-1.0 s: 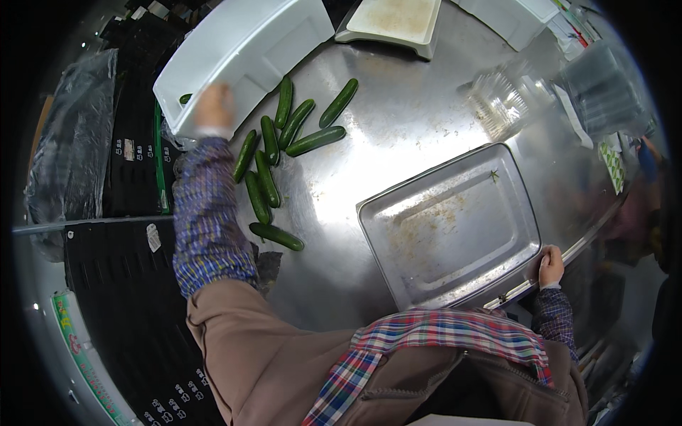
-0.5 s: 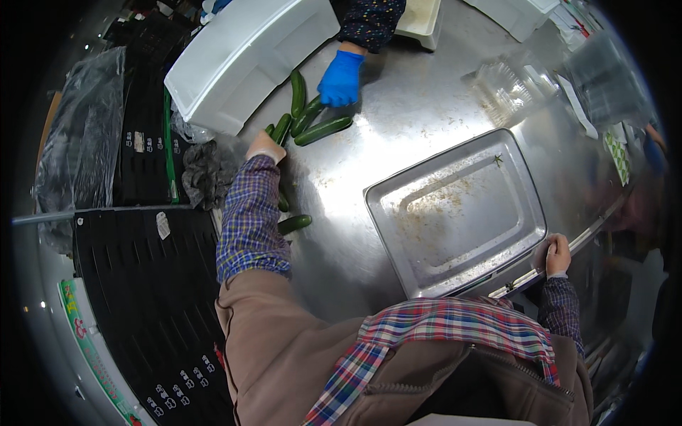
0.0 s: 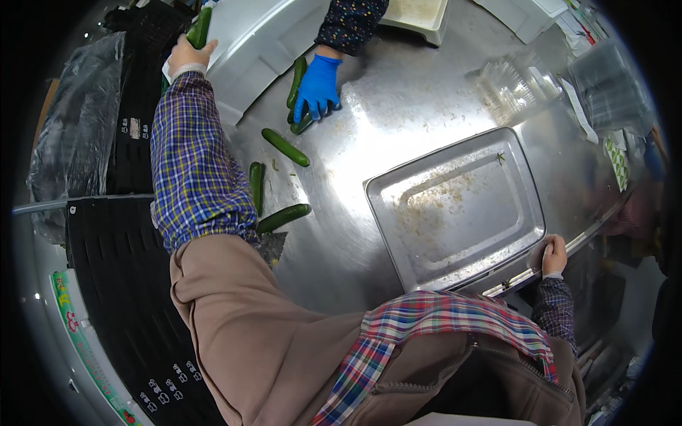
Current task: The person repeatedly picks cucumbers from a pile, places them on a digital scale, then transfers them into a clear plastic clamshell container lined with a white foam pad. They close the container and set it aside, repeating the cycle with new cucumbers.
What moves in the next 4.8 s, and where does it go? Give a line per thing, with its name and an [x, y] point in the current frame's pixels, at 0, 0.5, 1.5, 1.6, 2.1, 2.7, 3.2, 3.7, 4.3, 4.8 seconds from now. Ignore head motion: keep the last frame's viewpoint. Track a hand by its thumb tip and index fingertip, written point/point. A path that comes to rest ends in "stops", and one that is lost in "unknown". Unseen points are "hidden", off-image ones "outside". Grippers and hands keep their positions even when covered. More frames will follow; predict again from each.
bunch of three green cucumbers: [271, 185] [277, 194] [290, 220] [304, 230] [316, 229] [323, 237] [210, 92] [221, 42] hidden hidden
single green cucumber: [297, 81] [297, 81] [297, 81] [297, 81] [297, 81] [297, 81] [297, 81] [297, 81] [299, 76] [204, 36]
left hand: [212, 43]/[185, 39] [264, 165]/[274, 148] [284, 211]/[272, 192] [290, 219]/[279, 198] [305, 234]/[285, 203] [293, 215]/[288, 204] [175, 82]/[186, 83] [168, 63]/[182, 54] [293, 96]/[280, 90] [185, 45]/[214, 42]

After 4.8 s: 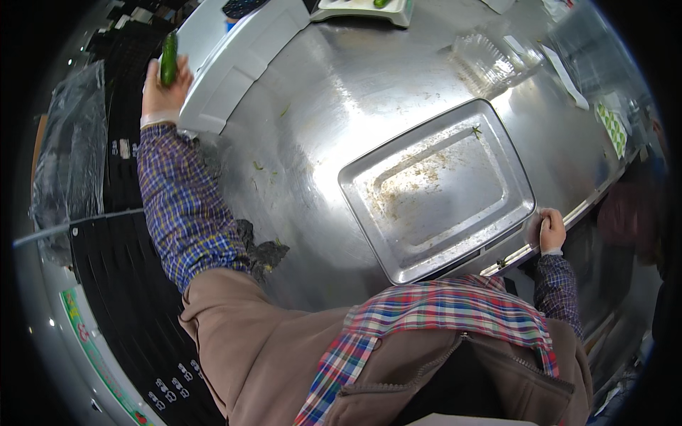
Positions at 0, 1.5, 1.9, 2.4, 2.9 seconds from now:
left hand: [157, 67]/[184, 60] [274, 111]/[271, 107] [267, 127]/[268, 125] [304, 221]/[301, 215] [362, 298]/[363, 296]
right hand: [548, 217]/[545, 213] [549, 218]/[545, 213] [548, 218]/[545, 212] [544, 202]/[542, 197] [509, 77]/[497, 88]

